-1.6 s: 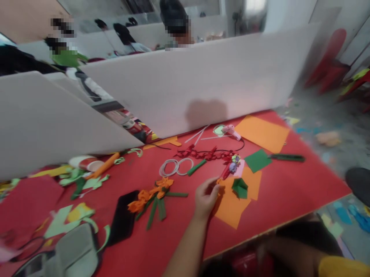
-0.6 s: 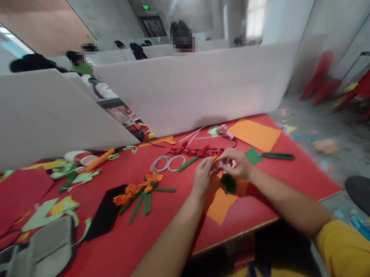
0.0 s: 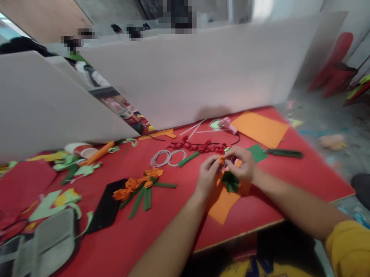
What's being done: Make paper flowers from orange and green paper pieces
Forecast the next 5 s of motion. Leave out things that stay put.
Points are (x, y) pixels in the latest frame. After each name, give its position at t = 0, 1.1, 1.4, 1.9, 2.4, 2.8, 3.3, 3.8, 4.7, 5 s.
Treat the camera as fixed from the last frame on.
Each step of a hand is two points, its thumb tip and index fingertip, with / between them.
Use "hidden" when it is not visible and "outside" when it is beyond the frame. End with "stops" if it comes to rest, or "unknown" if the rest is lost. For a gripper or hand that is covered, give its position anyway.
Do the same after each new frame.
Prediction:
left hand: (221, 159)/(222, 163) (219, 155)/(215, 156) (220, 156)/(218, 156) (220, 156)/(218, 154) (221, 157)/(219, 154) (221, 158)/(221, 155) (219, 157)/(219, 158) stops
right hand: (224, 161)/(222, 161) (223, 158)/(228, 156) (223, 159)/(229, 157) (224, 158)/(229, 157) (224, 164)/(227, 163) (223, 161)/(227, 154) (226, 159)/(225, 152) (224, 160)/(225, 150) (223, 160)/(226, 154) (223, 159)/(225, 154)

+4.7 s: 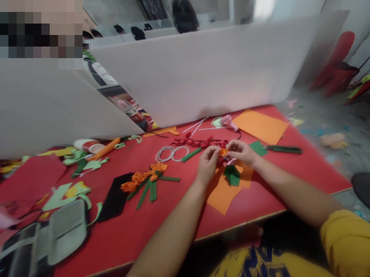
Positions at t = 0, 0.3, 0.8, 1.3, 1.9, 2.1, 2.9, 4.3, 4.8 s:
left hand: (219, 149)/(221, 151) (221, 149)/(221, 153) (220, 148)/(220, 152) (226, 154)/(223, 151) (221, 153)/(217, 153) (221, 153)/(217, 153) (226, 153)/(222, 151) (227, 157)/(225, 151) (222, 151)/(218, 149)

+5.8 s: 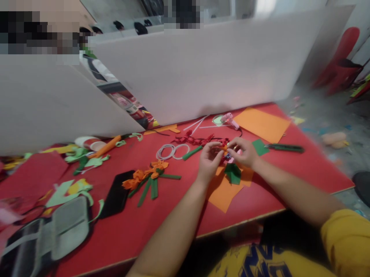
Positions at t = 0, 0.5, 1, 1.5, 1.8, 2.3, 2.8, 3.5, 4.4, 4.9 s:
left hand: (224, 151)/(220, 145) (228, 154)/(223, 148) (224, 155)/(224, 151) (225, 151)/(224, 151) (227, 151)/(224, 154) (228, 152)/(227, 154) (226, 151)/(220, 153) (223, 154)/(220, 152) (221, 149)/(221, 150) (221, 148)/(219, 148)
right hand: (228, 150)/(228, 150) (226, 154)/(227, 155) (226, 155)/(226, 156) (228, 151)/(228, 152) (229, 148)/(229, 148) (230, 146)/(231, 145) (227, 151)/(227, 152) (227, 154)/(226, 158) (228, 149)/(232, 148) (226, 151)/(231, 147)

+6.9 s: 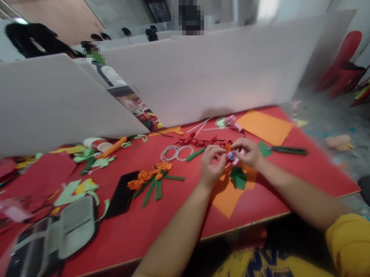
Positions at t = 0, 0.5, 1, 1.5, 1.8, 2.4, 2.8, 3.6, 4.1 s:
small orange paper flower: (228, 147) (229, 148) (228, 149) (230, 149) (230, 150) (228, 152) (230, 154) (233, 151) (231, 151)
right hand: (232, 151)/(230, 149) (230, 152)/(229, 147) (231, 153)/(231, 149) (231, 155)/(232, 149) (232, 157)/(235, 152) (230, 153)/(234, 151) (231, 157)/(235, 153) (235, 152)/(238, 148) (235, 155)/(233, 154)

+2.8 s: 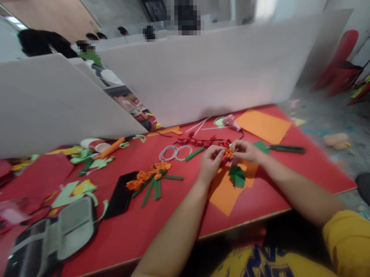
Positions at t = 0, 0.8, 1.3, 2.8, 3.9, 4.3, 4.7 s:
right hand: (230, 155)/(234, 151) (233, 150)/(237, 146) (233, 154)/(232, 153) (229, 157)/(229, 159) (230, 156)/(231, 158) stops

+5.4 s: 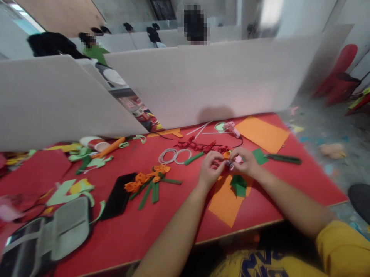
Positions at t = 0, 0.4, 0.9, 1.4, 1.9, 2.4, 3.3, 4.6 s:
right hand: (232, 160)/(231, 161) (229, 163)/(230, 160) (228, 165)/(230, 163) (225, 167)/(230, 162) (230, 160)/(230, 161) (231, 163)/(230, 163) (230, 158)/(231, 158) (232, 159)/(231, 157)

